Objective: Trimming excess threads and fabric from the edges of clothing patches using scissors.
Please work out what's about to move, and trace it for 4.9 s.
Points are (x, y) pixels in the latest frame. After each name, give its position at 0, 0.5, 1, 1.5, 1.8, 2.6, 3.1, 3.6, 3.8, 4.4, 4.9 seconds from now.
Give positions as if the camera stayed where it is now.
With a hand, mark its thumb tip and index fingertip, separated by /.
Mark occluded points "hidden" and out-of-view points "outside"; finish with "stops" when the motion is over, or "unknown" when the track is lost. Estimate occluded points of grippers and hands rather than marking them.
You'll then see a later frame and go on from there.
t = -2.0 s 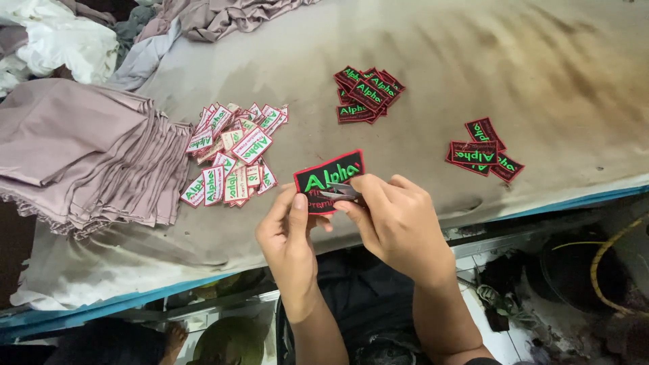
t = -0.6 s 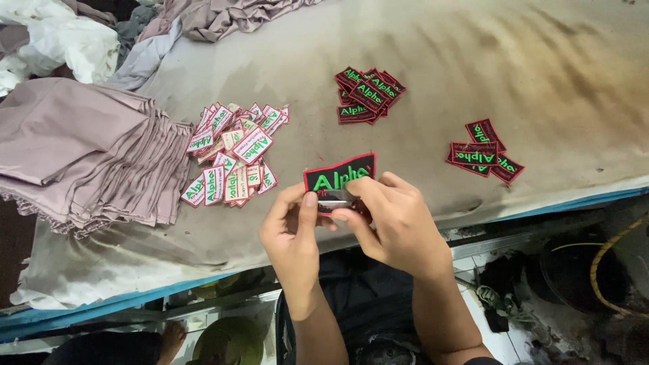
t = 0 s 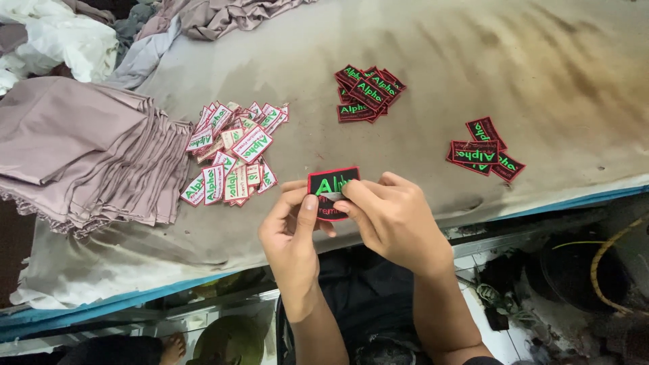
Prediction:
black Alpha patch with red border: (334, 193) (335, 186) (331, 183) (314, 163) (316, 156) (318, 163) (320, 172) (297, 169) (295, 170) (301, 175) (297, 170)
left hand: (310, 194)/(321, 189) (313, 194)/(324, 191) (309, 193)/(321, 189) (288, 197)/(289, 186) (300, 195)/(299, 190) (303, 198)/(291, 186) (298, 200)/(289, 186) (272, 197)/(266, 181) (296, 196)/(270, 181) (310, 197)/(285, 182) (305, 191)/(287, 178)
right hand: (341, 202)/(344, 203) (339, 202)/(345, 198) (339, 201)/(344, 201) (341, 202)/(344, 194) (337, 199)/(339, 186) (331, 203)/(337, 195) (344, 198)/(345, 198) (334, 195)/(341, 191) (333, 196)/(340, 191) (328, 197)/(338, 192) (327, 197)/(333, 191)

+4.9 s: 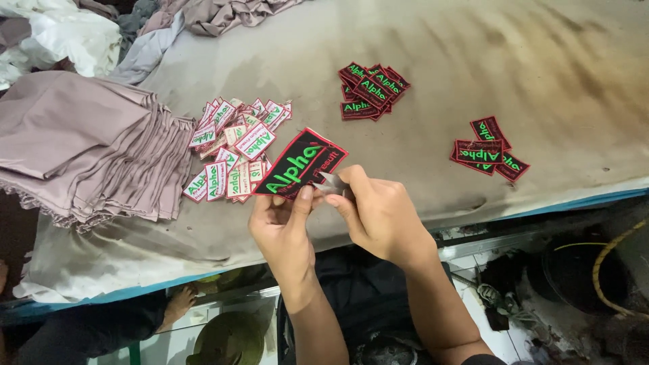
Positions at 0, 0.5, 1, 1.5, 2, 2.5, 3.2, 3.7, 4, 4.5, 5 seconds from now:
black Alpha patch with red border: (301, 167) (304, 168) (305, 174) (312, 177) (315, 180) (313, 179) (310, 179) (306, 180) (288, 179) (299, 176) (299, 173)
small metal thread snips: (336, 186) (333, 188) (383, 188) (377, 186) (331, 197) (332, 191) (327, 196) (327, 193) (350, 186) (337, 191) (334, 195)
left hand: (309, 188)/(292, 175) (309, 189)/(293, 178) (304, 189)/(296, 184) (302, 193)/(300, 181) (305, 196)/(306, 190) (307, 198)/(312, 192) (305, 198)/(312, 193) (301, 202)/(307, 197) (275, 193)/(276, 178) (306, 195)/(288, 177) (307, 191)/(292, 183)
right hand: (332, 195)/(338, 188) (333, 193)/(335, 191) (350, 180)/(354, 163) (348, 175)/(351, 189) (328, 204)/(332, 191) (336, 199)/(335, 192) (332, 201)/(332, 194) (330, 197)/(329, 196) (345, 196)/(351, 181) (332, 200)/(341, 192) (333, 200)/(341, 197)

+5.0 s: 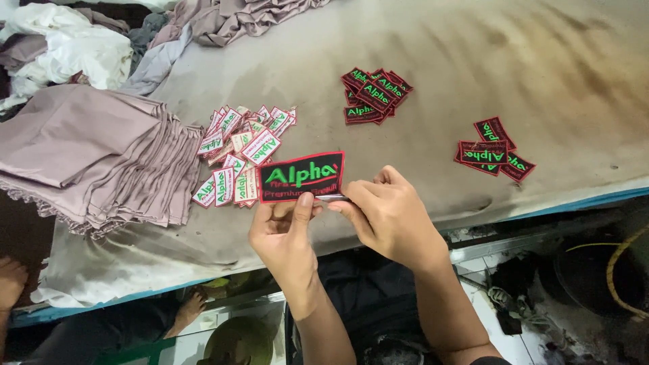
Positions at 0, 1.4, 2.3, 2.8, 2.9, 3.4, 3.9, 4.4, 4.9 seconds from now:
black Alpha patch with red border: (301, 177) (284, 188) (283, 190) (281, 190) (282, 190) (277, 190) (280, 192) (280, 187) (276, 187)
small metal thread snips: (336, 198) (349, 210) (356, 199) (344, 208) (339, 209) (348, 202) (347, 188) (342, 183) (339, 188)
left hand: (310, 195)/(295, 187) (302, 200)/(277, 182) (301, 199)/(275, 183) (299, 199)/(277, 188) (301, 200)/(278, 188) (298, 198)/(274, 186) (298, 197)/(282, 191) (300, 195)/(289, 190) (295, 197)/(282, 188)
right hand: (335, 203)/(343, 200) (339, 219)/(340, 204) (353, 207)/(357, 198) (339, 215)/(349, 213) (338, 216)/(347, 217) (345, 208)/(353, 205) (345, 196)/(354, 189) (342, 195)/(347, 187) (343, 193)/(354, 202)

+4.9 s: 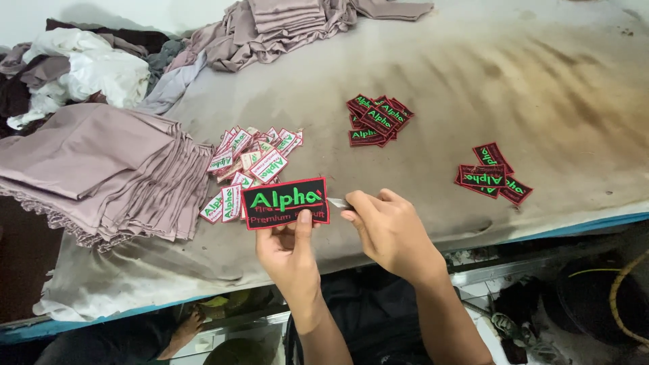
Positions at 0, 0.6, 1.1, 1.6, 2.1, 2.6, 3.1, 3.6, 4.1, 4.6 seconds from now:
black Alpha patch with red border: (286, 203) (289, 207) (290, 208) (304, 206) (301, 205) (297, 206) (304, 205) (306, 209) (300, 210) (296, 215)
small metal thread snips: (345, 205) (341, 214) (346, 209) (356, 204) (341, 214) (348, 215) (344, 220) (342, 221) (349, 208) (363, 204)
left hand: (304, 212)/(291, 204) (305, 213)/(294, 209) (306, 214)/(295, 209) (317, 214)/(305, 204) (315, 213)/(301, 203) (311, 213)/(300, 207) (315, 213)/(302, 208) (318, 217)/(294, 202) (321, 214)/(302, 205) (312, 221)/(307, 218)
right hand: (349, 209)/(359, 218) (344, 221)/(353, 223) (347, 218)/(359, 214) (359, 213)/(358, 207) (342, 221)/(360, 222) (349, 224)/(364, 222) (348, 223)/(367, 228) (343, 224)/(354, 229) (344, 217)/(347, 205) (351, 212)/(356, 205)

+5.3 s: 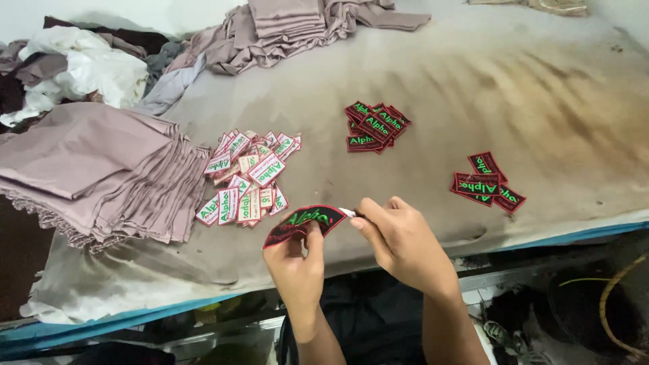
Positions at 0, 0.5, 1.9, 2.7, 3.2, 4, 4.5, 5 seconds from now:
left hand: (312, 222)/(322, 230) (315, 217)/(315, 214) (316, 216)/(311, 210) (315, 217)/(313, 222) (317, 217)/(312, 218) (313, 217)/(312, 227) stops
right hand: (356, 220)/(374, 234) (345, 225)/(355, 220) (347, 225)/(344, 219) (352, 219)/(362, 212) (349, 219)/(359, 209) (347, 221)/(353, 215) (350, 227)/(348, 223) (346, 222)/(350, 220)

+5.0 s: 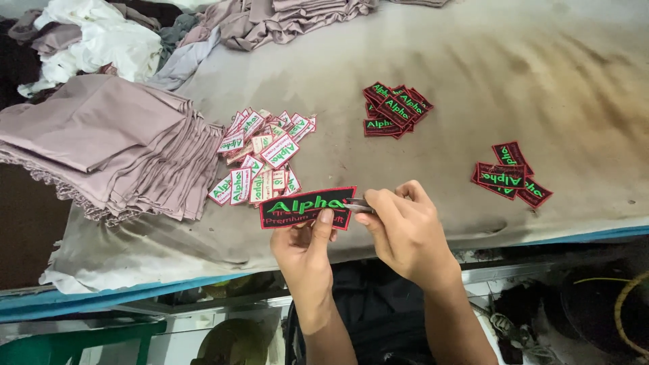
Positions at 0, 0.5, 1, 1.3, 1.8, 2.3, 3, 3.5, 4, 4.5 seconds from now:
black Alpha patch with red border: (308, 208) (308, 205) (307, 204) (304, 203) (305, 203) (329, 202) (319, 202) (326, 199) (329, 199) (313, 198)
small metal thread snips: (361, 206) (366, 204) (362, 203) (363, 207) (371, 212) (401, 209) (392, 210) (426, 190) (410, 203) (425, 197)
left hand: (325, 210)/(323, 215) (325, 207)/(322, 215) (324, 207)/(320, 209) (324, 208)/(314, 201) (323, 208)/(310, 198) (342, 202)/(332, 196) (332, 199)/(324, 194) (343, 197)/(337, 194) (344, 198)/(343, 194) (329, 196)/(329, 198)
right hand: (364, 211)/(368, 209) (371, 211)/(374, 212) (363, 208)/(377, 210) (362, 213)/(366, 205) (354, 221)/(364, 206) (380, 195)/(372, 204) (356, 200)/(361, 195) (394, 179)/(393, 186) (376, 192)/(379, 200) (403, 178)/(405, 194)

